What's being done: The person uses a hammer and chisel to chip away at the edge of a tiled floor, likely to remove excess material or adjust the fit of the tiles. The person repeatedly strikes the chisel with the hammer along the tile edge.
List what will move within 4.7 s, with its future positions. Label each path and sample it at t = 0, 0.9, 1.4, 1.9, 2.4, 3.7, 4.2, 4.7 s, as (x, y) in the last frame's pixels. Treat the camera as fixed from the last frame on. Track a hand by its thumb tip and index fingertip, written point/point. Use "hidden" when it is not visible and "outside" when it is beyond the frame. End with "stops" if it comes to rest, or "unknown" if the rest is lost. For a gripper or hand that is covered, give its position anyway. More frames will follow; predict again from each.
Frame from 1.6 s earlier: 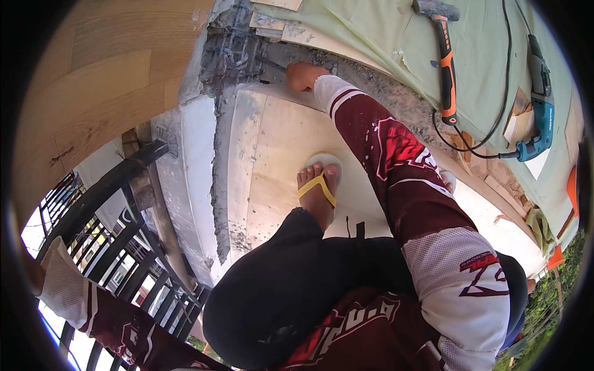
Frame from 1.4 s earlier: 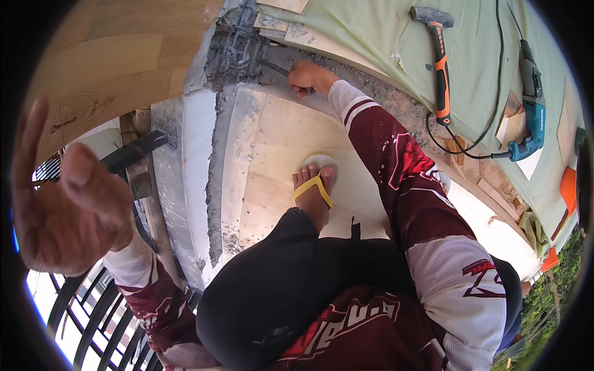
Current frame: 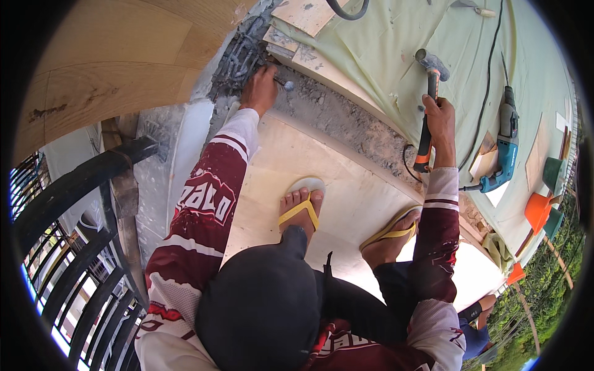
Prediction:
hammer with orange and black handle: (432, 97) (317, 109) (402, 146) (331, 146) (350, 140) (293, 129) (368, 144) (392, 144)
steel chisel: (272, 78) (280, 68) (274, 67) (278, 83) (284, 82) (263, 71) (288, 93) (279, 84)
left hand: (268, 81)/(274, 72) (277, 72)/(278, 65) (275, 71)/(276, 63) (283, 83)/(286, 81) (280, 85)/(281, 83) (272, 71)/(275, 68) (290, 93)/(297, 90) (280, 87)/(286, 81)
right hand: (425, 97)/(429, 103) (302, 111)/(312, 110) (358, 131)/(367, 131) (311, 155)/(317, 150) (328, 150)/(332, 147) (281, 141)/(287, 137) (348, 149)/(351, 146) (366, 146)/(369, 142)

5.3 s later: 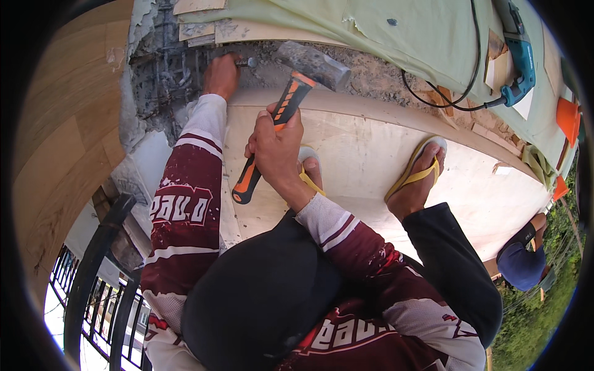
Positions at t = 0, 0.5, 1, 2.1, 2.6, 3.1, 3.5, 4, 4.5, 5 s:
hammer with orange and black handle: (290, 102) (272, 93) (303, 97) (321, 93) (340, 92) (246, 103) (348, 141) (456, 94) (246, 99) (314, 82)
steel chisel: (233, 63) (222, 63) (220, 64) (222, 64) (204, 60) (202, 55) (205, 57) (200, 49) (190, 51) (217, 63)
left hand: (233, 67)/(239, 57) (226, 65)/(229, 54) (225, 64)/(225, 56) (227, 54)/(224, 58) (214, 45)/(211, 53) (211, 45)/(206, 54) (207, 61)/(203, 54) (204, 53)/(199, 48) (197, 53)/(191, 46) (223, 69)/(227, 58)
right hand: (266, 106)/(271, 98) (256, 115)/(261, 112) (269, 113)/(273, 112) (298, 116)/(301, 107) (297, 120)/(302, 102) (232, 125)/(236, 114) (264, 132)/(274, 87) (277, 101)/(290, 91) (240, 132)/(246, 121) (285, 110)/(294, 101)

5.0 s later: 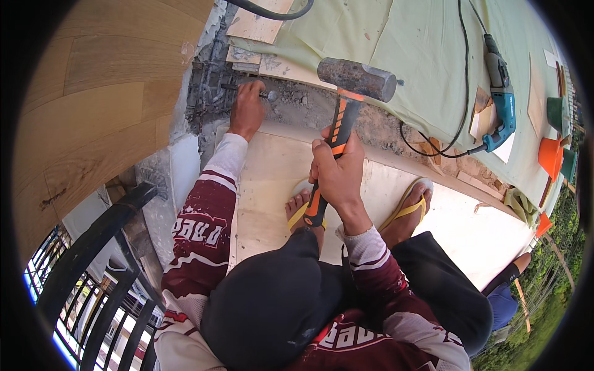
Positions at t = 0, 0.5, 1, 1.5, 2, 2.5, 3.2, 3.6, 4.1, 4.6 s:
hammer with orange and black handle: (342, 124) (324, 136) (329, 125) (345, 134) (333, 138) (405, 144) (276, 130) (338, 127) (350, 134) (320, 140)
steel chisel: (250, 91) (241, 82) (270, 94) (258, 96) (258, 85) (254, 88) (262, 98) (267, 104) (256, 98) (268, 104)
left hand: (253, 98)/(260, 88) (243, 85)/(245, 76) (271, 97)/(276, 90) (258, 98)/(266, 90) (255, 90)/(261, 82) (253, 94)/(259, 85) (248, 97)/(252, 86) (266, 108)/(275, 101) (254, 101)/(263, 92) (266, 109)/(274, 101)
right hand: (317, 142)/(323, 137) (293, 138)/(301, 133) (310, 145)/(315, 141) (321, 148)/(327, 144) (307, 137)/(313, 136) (353, 139)/(359, 136) (267, 148)/(275, 143) (318, 143)/(322, 139) (327, 147)/(332, 144) (303, 154)/(305, 151)

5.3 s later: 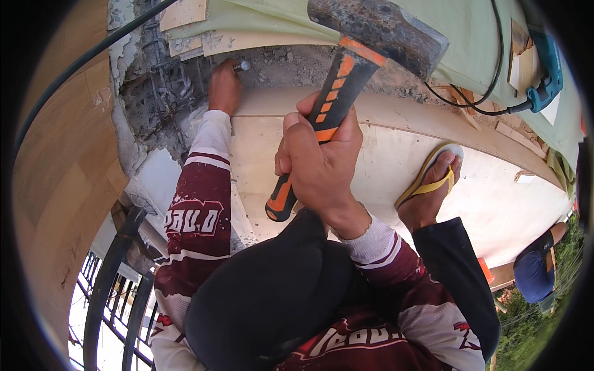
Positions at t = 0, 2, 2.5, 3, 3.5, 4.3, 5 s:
hammer with orange and black handle: (336, 93) (257, 103) (269, 106) (341, 78) (350, 68) (371, 81) (352, 96)
left hand: (232, 75)/(235, 63) (233, 68)/(232, 59) (236, 80)/(238, 71) (236, 69)/(234, 63) (245, 66)/(246, 57) (252, 75)/(257, 67) (251, 63)/(247, 54)
right hand: (291, 122)/(302, 112) (252, 119)/(261, 111) (262, 130)/(265, 125) (310, 114)/(318, 102) (318, 108)/(328, 97) (338, 113)/(345, 101) (311, 125)/(320, 112)

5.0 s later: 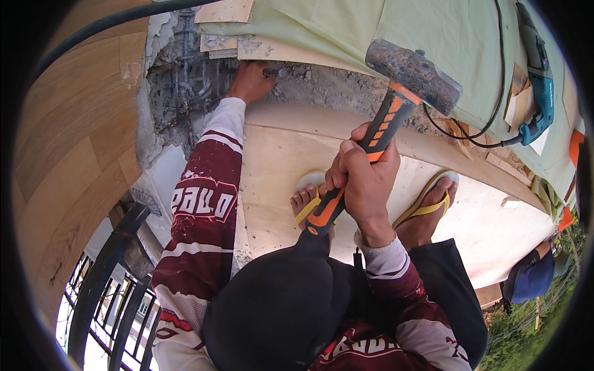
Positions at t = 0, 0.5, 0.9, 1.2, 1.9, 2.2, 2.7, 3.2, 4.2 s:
hammer with orange and black handle: (385, 123) (316, 119) (313, 112) (332, 140) (294, 117) (389, 145) (340, 128) (295, 120) (302, 120)
steel chisel: (260, 71) (261, 73) (262, 75) (259, 82) (253, 76) (259, 73) (267, 83) (253, 72) (255, 72)
left hand: (272, 75)/(269, 66) (274, 78)/(270, 69) (275, 81)/(272, 73) (270, 88)/(268, 81) (265, 81)/(264, 72) (267, 81)/(266, 73) (274, 91)/(272, 83) (264, 80)/(262, 69) (261, 78)/(262, 70)
right hand: (346, 145)/(354, 133) (295, 136)/(300, 133) (290, 133)/(296, 128) (302, 155)/(309, 150) (276, 137)/(282, 134) (343, 139)/(349, 137) (314, 147)/(318, 144) (272, 134)/(278, 131) (278, 134)/(283, 133)

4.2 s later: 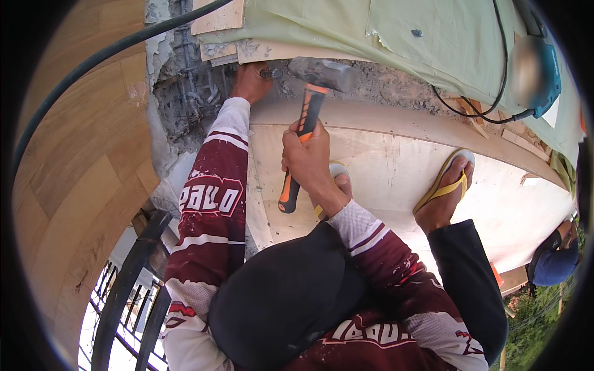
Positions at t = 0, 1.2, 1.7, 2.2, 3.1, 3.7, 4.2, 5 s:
hammer with orange and black handle: (309, 114) (384, 85) hidden hidden (443, 9) (445, 6) (395, 141) (440, 149)
steel chisel: (260, 73) (292, 107) (336, 164) (339, 146) (281, 94) (285, 97) (282, 95) (279, 95)
left hand: (267, 78)/(267, 69) (304, 112)/(303, 112) (355, 176)/(351, 175) (355, 165)/(355, 161) (299, 95)/(294, 93) (302, 100)/(295, 97) (300, 99)/(297, 92) (296, 99)/(293, 94)
right hand: (287, 131)/(292, 129) (380, 113)/(380, 106) unknown

